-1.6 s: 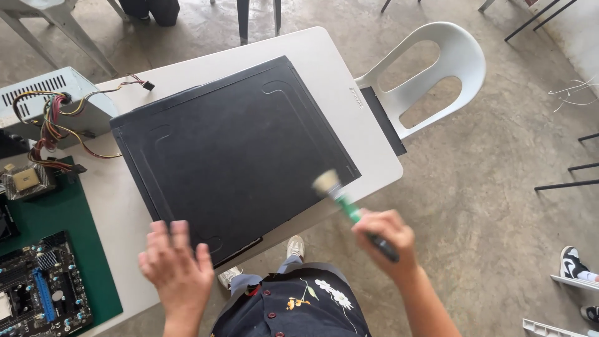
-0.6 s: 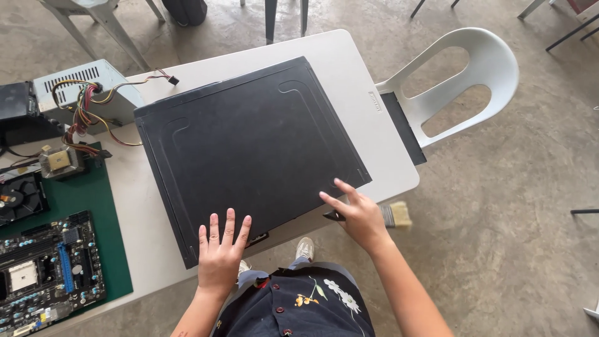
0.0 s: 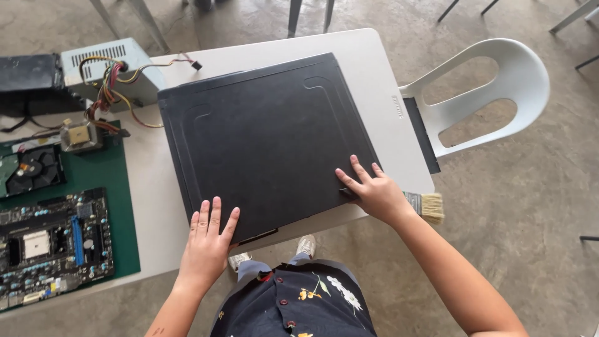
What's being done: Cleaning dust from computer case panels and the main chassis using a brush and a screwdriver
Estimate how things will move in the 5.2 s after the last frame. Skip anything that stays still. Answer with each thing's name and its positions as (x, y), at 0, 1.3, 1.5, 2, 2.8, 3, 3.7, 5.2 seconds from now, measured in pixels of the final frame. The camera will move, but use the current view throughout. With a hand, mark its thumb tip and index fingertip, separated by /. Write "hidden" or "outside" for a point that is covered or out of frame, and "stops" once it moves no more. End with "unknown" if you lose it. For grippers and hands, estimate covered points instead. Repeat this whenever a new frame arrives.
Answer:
green-handled paintbrush: (410, 203) (456, 192) (479, 163) (479, 159) (424, 246) (407, 247) (381, 205) (407, 162)
plain black case side panel: (273, 146) (275, 149) (270, 133) (191, 42) (340, 163) (345, 159) (366, 156) (435, 98)
left hand: (233, 241)/(237, 210) (187, 212)/(212, 198) (165, 180)/(183, 165) (73, 182)/(83, 183) (274, 215)/(280, 207) (294, 213)/(310, 217) (375, 112)/(355, 84) (444, 95)/(424, 69)
right hand: (346, 197)/(339, 171) (376, 161)/(376, 149) (399, 128)/(392, 113) (459, 128)/(477, 107) (417, 208)/(415, 201) (399, 209)/(397, 203) (376, 203)/(374, 203) (401, 161)/(400, 171)

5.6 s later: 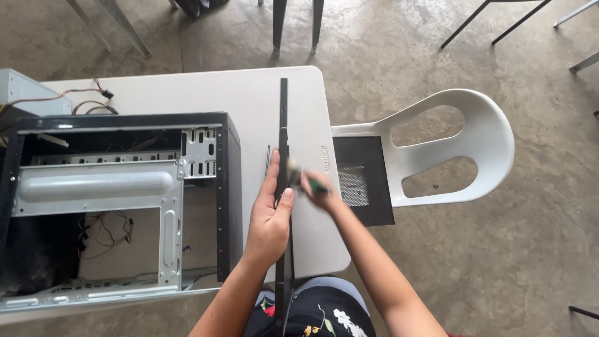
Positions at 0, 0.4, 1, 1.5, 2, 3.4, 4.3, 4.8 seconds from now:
green-handled paintbrush: (308, 182) (308, 193) (305, 222) (331, 314) (328, 322) (334, 150) (313, 185) (312, 164)
plain black case side panel: (285, 201) (284, 217) (275, 229) (276, 219) (282, 219) (284, 243) (295, 239) (299, 238)
left hand: (284, 191)/(272, 153) (274, 194)/(259, 159) (266, 191)/(251, 156) (265, 185)/(250, 153) (263, 185)/(251, 155) (267, 219)/(266, 188) (294, 214)/(291, 178) (299, 209)/(297, 170)
right hand: (298, 180)/(297, 185) (301, 192)/(295, 193) (298, 217)/(294, 219) (349, 315)/(322, 313) (341, 318)/(320, 322) (348, 145)/(342, 151) (313, 182)/(313, 180) (304, 159)/(304, 158)

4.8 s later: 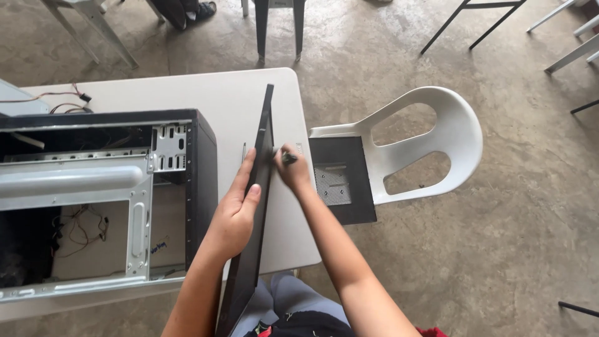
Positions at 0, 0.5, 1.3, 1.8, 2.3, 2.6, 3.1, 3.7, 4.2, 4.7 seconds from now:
green-handled paintbrush: (285, 156) (288, 192) (313, 145) (283, 160) (276, 189) (278, 189) (291, 157) (286, 146) (279, 189) (268, 235)
plain black case side panel: (255, 213) (253, 215) (258, 220) (255, 207) (241, 209) (237, 213) (233, 213) (239, 213) (234, 218) (226, 204)
left hand: (253, 184)/(252, 148) (251, 183)/(251, 145) (260, 181)/(259, 144) (257, 184)/(259, 147) (237, 185)/(236, 149) (229, 182)/(229, 147) (227, 184)/(221, 144) (233, 183)/(228, 144) (221, 177)/(223, 143) (205, 176)/(210, 146)
right hand: (278, 151)/(278, 151) (288, 184)/(284, 188) (325, 140)/(316, 134) (267, 162)/(264, 161) (264, 189)/(265, 192) (270, 194)/(267, 193) (301, 149)/(287, 150) (297, 139)/(288, 141) (296, 182)/(281, 184) (282, 230)/(269, 231)

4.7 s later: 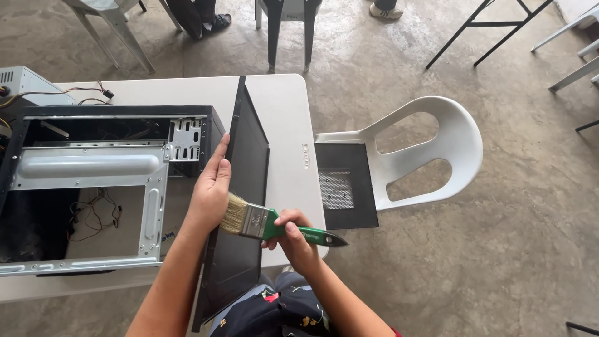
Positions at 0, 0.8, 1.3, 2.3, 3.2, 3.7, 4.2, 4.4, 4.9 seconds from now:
green-handled paintbrush: (276, 227) (295, 250) (291, 262) (440, 266) (383, 226) (357, 187) (307, 216) (270, 248) (274, 247)
plain black case side panel: (240, 192) (246, 203) (253, 203) (244, 205) (289, 192) (280, 192) (277, 196) (278, 180) (274, 174)
left hand: (223, 165)/(228, 139) (227, 162)/(228, 139) (242, 163)/(242, 139) (231, 173)/(238, 185) (300, 164)/(293, 158) (290, 151)/(305, 137) (281, 148)/(293, 132) (277, 135)/(287, 122) (264, 127)/(271, 114)
right hand: (290, 222)/(277, 223) (295, 244)/(290, 247) (290, 256)/(285, 260) (449, 265)/(444, 257) (386, 238)/(400, 221) (350, 199)/(346, 191) (313, 228)/(307, 220) (284, 262)/(276, 252) (287, 258)/(279, 251)

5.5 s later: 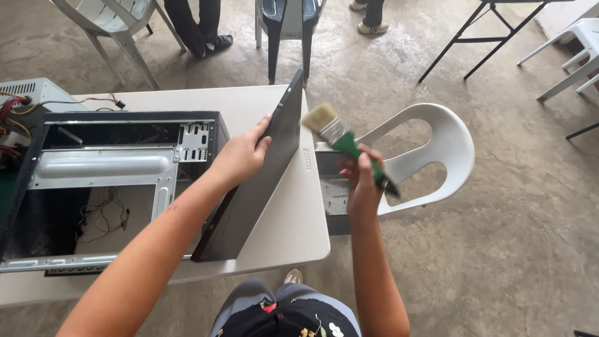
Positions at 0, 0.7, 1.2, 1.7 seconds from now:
green-handled paintbrush: (348, 147) (311, 148) (299, 190) (339, 152)
plain black case side panel: (262, 176) (268, 165) (264, 167) (259, 170)
right hand: (365, 155)/(361, 147) (325, 146)/(323, 145) (298, 192)/(296, 187) (338, 161)/(334, 153)

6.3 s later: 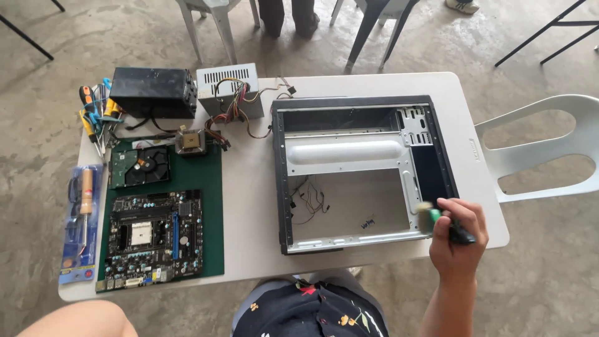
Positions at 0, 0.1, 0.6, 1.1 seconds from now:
green-handled paintbrush: (442, 222) (436, 227) (519, 220) (451, 190)
black computer case chassis: (360, 173) (360, 173) (359, 174) (347, 175)
left hand: (104, 333)/(162, 327) (217, 222)/(260, 217) (298, 155)/(281, 132) (288, 159)/(266, 136)
right hand: (445, 215)/(441, 203) (465, 220)/(455, 203) (539, 251)/(515, 238) (428, 223)/(435, 204)

